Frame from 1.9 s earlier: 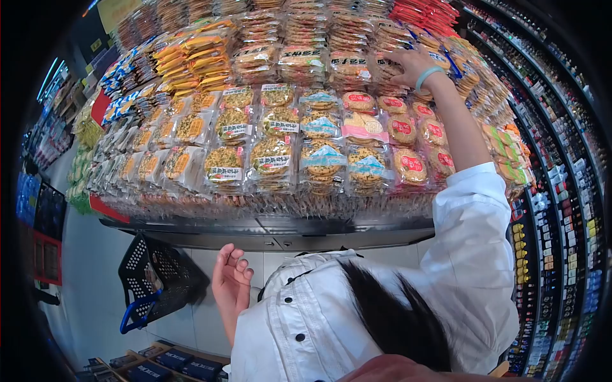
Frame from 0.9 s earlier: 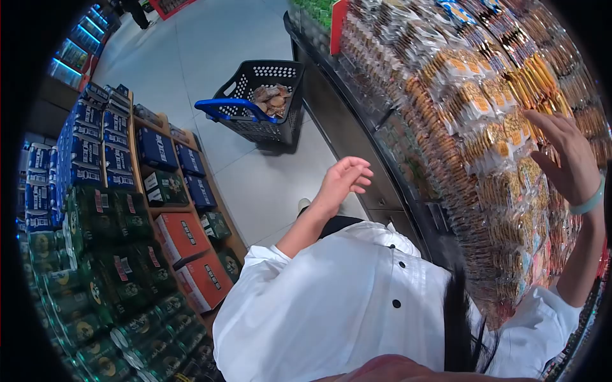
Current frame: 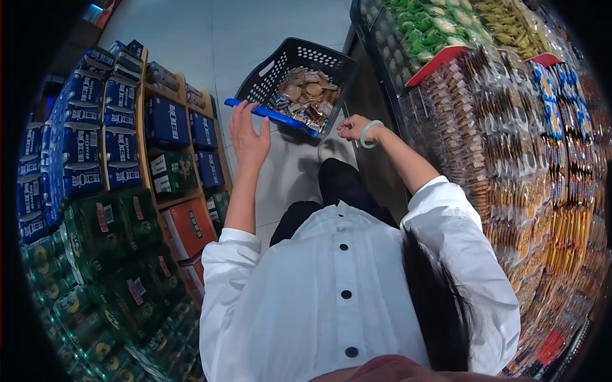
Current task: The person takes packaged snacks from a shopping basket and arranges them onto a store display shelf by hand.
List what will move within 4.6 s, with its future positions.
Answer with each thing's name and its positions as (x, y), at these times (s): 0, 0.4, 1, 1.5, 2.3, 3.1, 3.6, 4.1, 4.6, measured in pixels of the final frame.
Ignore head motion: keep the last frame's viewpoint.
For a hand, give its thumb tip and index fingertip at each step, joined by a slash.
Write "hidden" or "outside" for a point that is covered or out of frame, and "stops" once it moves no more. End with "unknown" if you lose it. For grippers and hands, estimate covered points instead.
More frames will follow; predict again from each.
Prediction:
clear pack of round seed crackers with black lettering: hidden hidden hidden hidden (293, 86) (288, 98) (290, 87) (279, 67) (282, 68)
left hand: (265, 118)/(255, 103) (265, 89)/(264, 90) (244, 87)/(242, 94) (240, 89)/(242, 89) (240, 88)/(241, 88) (240, 88)/(241, 89) (246, 83)/(246, 81) (263, 69)/(270, 72) (270, 73)/(270, 67)
right hand: (338, 136)/(338, 131) (316, 105)/(318, 107) (295, 93)/(291, 89) (292, 93)/(289, 92) (297, 91)/(297, 86) (290, 98)/(290, 91) (293, 91)/(296, 81) (286, 79)/(282, 62) (296, 86)/(293, 61)

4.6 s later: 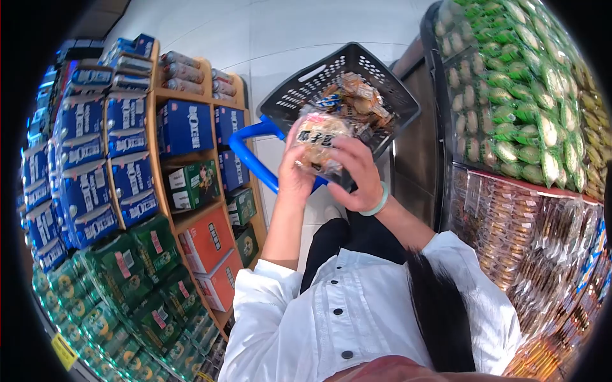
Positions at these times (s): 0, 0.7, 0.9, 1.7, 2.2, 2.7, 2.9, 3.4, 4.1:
clear pack of round seed crackers with black lettering: (319, 141) (301, 136) (282, 120) (267, 155) (301, 120) (300, 124) (296, 124) (290, 141) (304, 121)
clear pack of round golden crackers with red logo: hidden hidden hidden hidden (348, 106) (303, 111) (306, 109) (295, 133) (312, 106)
left hand: (302, 145)/(304, 121) (292, 132)/(282, 120) (271, 119)/(261, 113) (247, 140)/(237, 146) (293, 118)/(284, 118) (290, 118)/(282, 117) (286, 117)/(279, 119) (278, 130)/(267, 139) (293, 118)/(286, 112)
right hand: (335, 179)/(335, 148) (334, 106)/(325, 108) (344, 111)/(347, 111) (357, 105)/(363, 106) (343, 109)/(346, 116) (311, 112)/(299, 121) (327, 94)/(321, 102) (371, 117)/(378, 124) (368, 104)/(367, 107)

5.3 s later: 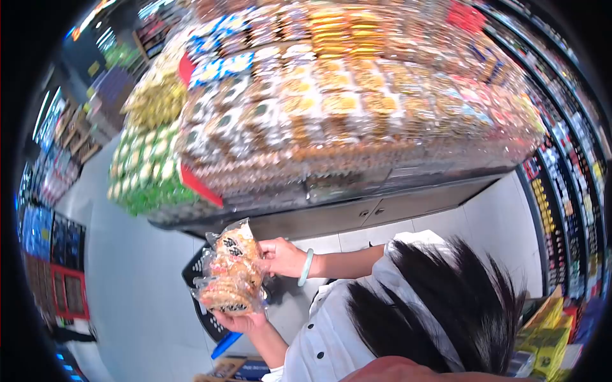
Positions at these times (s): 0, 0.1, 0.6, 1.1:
clear pack of round seed crackers with black lettering: (227, 297) (235, 284) (380, 178) (450, 145)
clear pack of round golden crackers with red logo: (238, 275) (248, 258) (399, 164) (469, 139)
clear pack of round crackers with black lettering: (236, 247) (252, 228) (413, 149) (481, 143)
left hand: (215, 315)/(203, 289) (218, 299)/(215, 269) (357, 173)/(362, 142) (439, 128)/(438, 119)
right hand: (251, 263)/(245, 258) (272, 250)/(263, 241) (457, 142)/(450, 97) (484, 159)/(464, 117)

